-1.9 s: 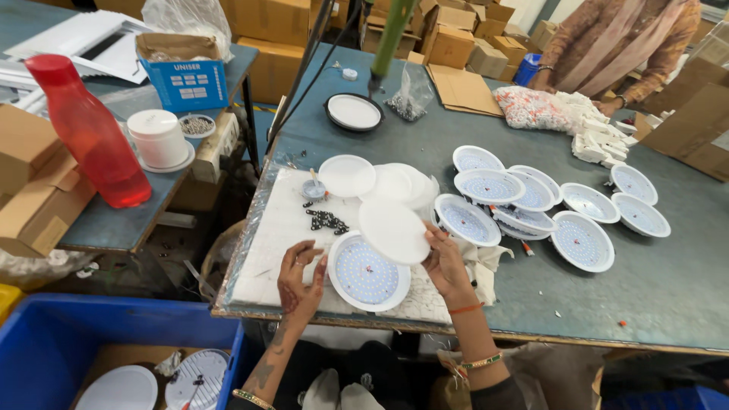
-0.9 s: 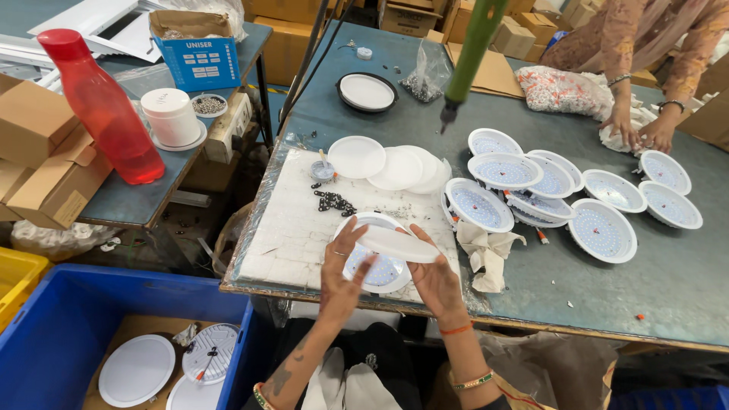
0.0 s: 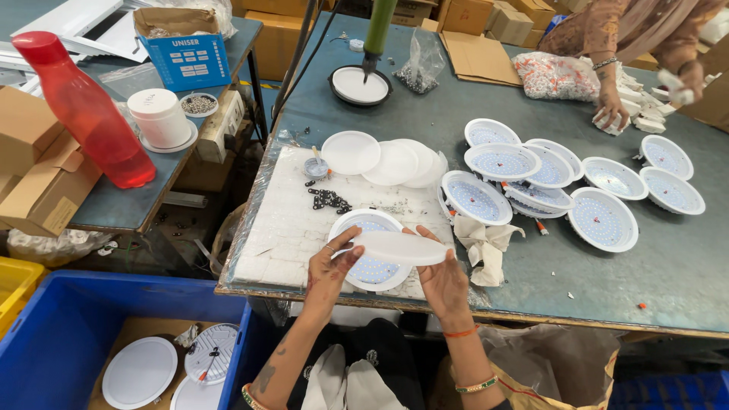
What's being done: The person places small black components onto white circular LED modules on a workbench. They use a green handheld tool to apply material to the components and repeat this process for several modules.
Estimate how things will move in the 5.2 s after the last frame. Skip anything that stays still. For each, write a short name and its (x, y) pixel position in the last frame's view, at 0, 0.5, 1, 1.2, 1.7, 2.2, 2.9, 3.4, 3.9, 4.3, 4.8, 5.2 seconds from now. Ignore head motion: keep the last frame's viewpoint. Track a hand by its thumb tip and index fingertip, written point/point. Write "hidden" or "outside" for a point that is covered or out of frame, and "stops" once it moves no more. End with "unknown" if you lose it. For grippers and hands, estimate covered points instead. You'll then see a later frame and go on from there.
white diffuser disc: (401, 247) (384, 255) (375, 240) (371, 243) (370, 246) (370, 246) (370, 251) (376, 243) (378, 248) (394, 251) (392, 253) (387, 281)
white round LED module: (371, 253) (371, 253) (371, 253) (371, 253) (371, 253) (371, 253) (372, 247) (379, 231) (380, 232) (394, 230) (393, 225) (387, 244)
left hand: (361, 252)/(356, 230) (365, 272)/(346, 227) (356, 270)/(336, 211) (353, 276)/(337, 215) (353, 284)/(344, 226) (355, 285)/(355, 240) (353, 259)/(330, 234) (353, 244)/(336, 225) (363, 257)/(343, 229) (400, 248)/(380, 217) (400, 260)/(385, 216) (388, 278)/(384, 236)
right hand: (451, 247)/(420, 231) (422, 267)/(415, 238) (398, 274)/(409, 229) (394, 281)/(407, 230) (389, 286)/(406, 234) (387, 287)/(401, 240) (394, 264)/(408, 238) (394, 252)/(402, 233) (398, 259)/(403, 241) (398, 265)/(403, 241) (399, 246)/(395, 228) (393, 245)/(400, 259)

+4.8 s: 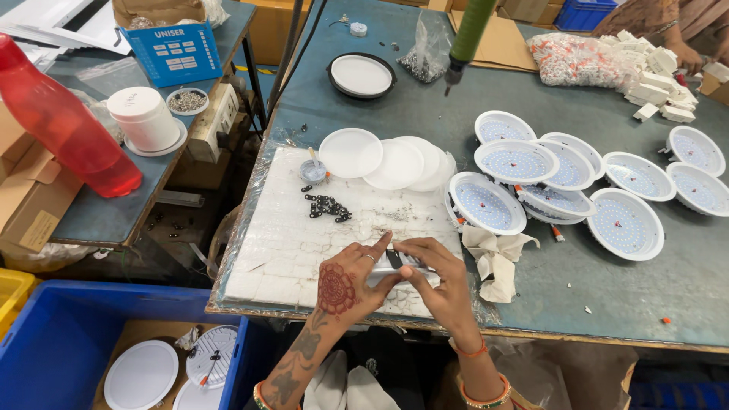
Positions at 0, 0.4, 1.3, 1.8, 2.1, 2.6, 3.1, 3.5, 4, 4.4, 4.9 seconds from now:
white diffuser disc: (394, 273) (388, 306) (389, 317) (394, 294) (393, 273) (397, 272) (398, 272) (398, 272) (399, 276) (399, 275) (396, 287)
white round LED module: (393, 262) (386, 292) (385, 301) (393, 283) (393, 264) (397, 265) (398, 264) (399, 264) (399, 268) (398, 267) (399, 278)
left hand: (403, 279)/(387, 231) (390, 300)/(385, 258) (382, 306)/(392, 275) (397, 294)/(388, 253) (399, 274)/(384, 230) (404, 276)/(392, 234) (406, 277)/(395, 234) (408, 278)/(396, 236) (406, 280)/(397, 241) (406, 280)/(398, 240) (405, 295)/(397, 254)
right hand: (401, 268)/(397, 246) (395, 266)/(402, 280) (398, 273)/(402, 287) (441, 241)/(416, 252) (437, 220)/(434, 218) (416, 215)/(414, 214) (425, 216)/(417, 212) (419, 214)/(417, 215) (408, 225)/(407, 224) (410, 224)/(409, 224) (423, 245)/(419, 241)

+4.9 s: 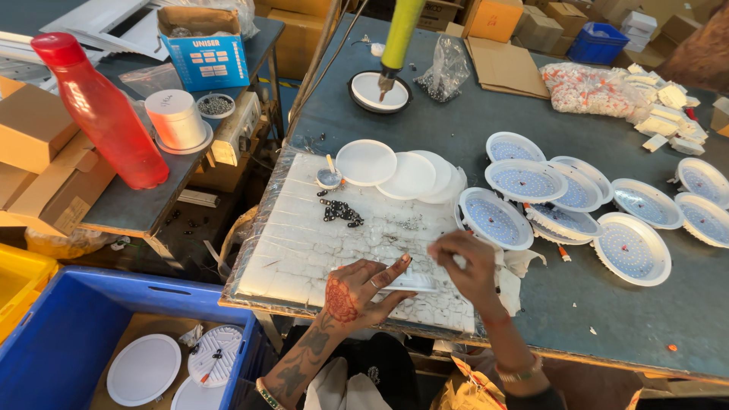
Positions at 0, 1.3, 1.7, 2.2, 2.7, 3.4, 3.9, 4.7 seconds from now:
green electric screwdriver: (401, 36) (401, 36) (401, 36) (401, 36) outside (516, 164) (494, 179) (494, 182)
right hand: (432, 253)/(428, 249) (427, 299)/(413, 295) (431, 292)/(414, 293) (444, 270)/(430, 271) outside (548, 164)/(481, 158) (515, 188)/(463, 169) (510, 195)/(465, 173)

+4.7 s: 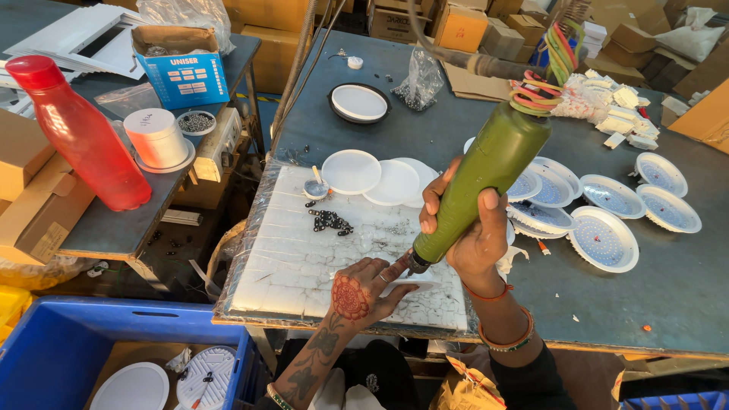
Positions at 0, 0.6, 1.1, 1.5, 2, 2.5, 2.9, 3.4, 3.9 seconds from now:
white diffuser disc: (408, 285) (403, 281) (397, 280) (397, 295) (399, 302) (402, 292) (376, 275) (378, 267) (383, 293)
white round LED module: (410, 278) (401, 274) (395, 274) (393, 286) (392, 292) (398, 284) (373, 267) (381, 259) (383, 280)
green electric screwdriver: (481, 182) (482, 183) (501, 185) (520, 205) (517, 230) (509, 187) (399, 20) stops
left hand: (413, 289)/(407, 259) (411, 287)/(403, 251) (410, 287)/(403, 248) (407, 298)/(406, 263) (406, 305)/(409, 270) (407, 297)/(402, 265) (372, 269)/(337, 232) (351, 269)/(325, 240) (383, 295)/(376, 245)
right hand: (494, 193)/(451, 175) (499, 206)/(445, 189) (519, 217)/(457, 195) (542, 242)/(470, 218) (572, 272)/(488, 241) (541, 199)/(472, 193) (461, 223)/(476, 201) (399, 279)/(409, 259) (390, 301)/(393, 263)

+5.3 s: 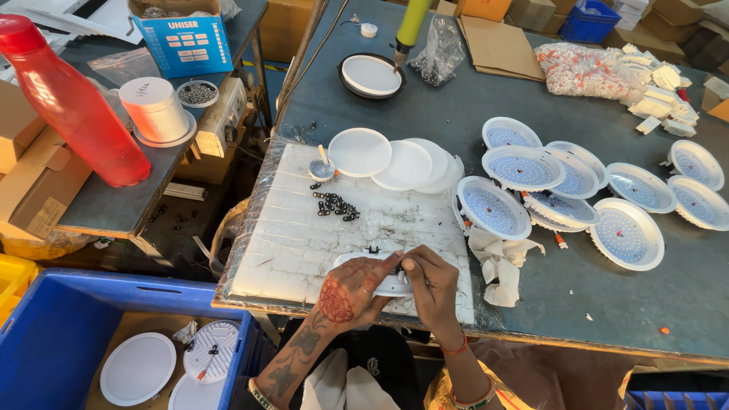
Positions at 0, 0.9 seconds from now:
white round LED module: (385, 279) (400, 270)
right hand: (406, 258)/(398, 260) (390, 193)/(383, 193)

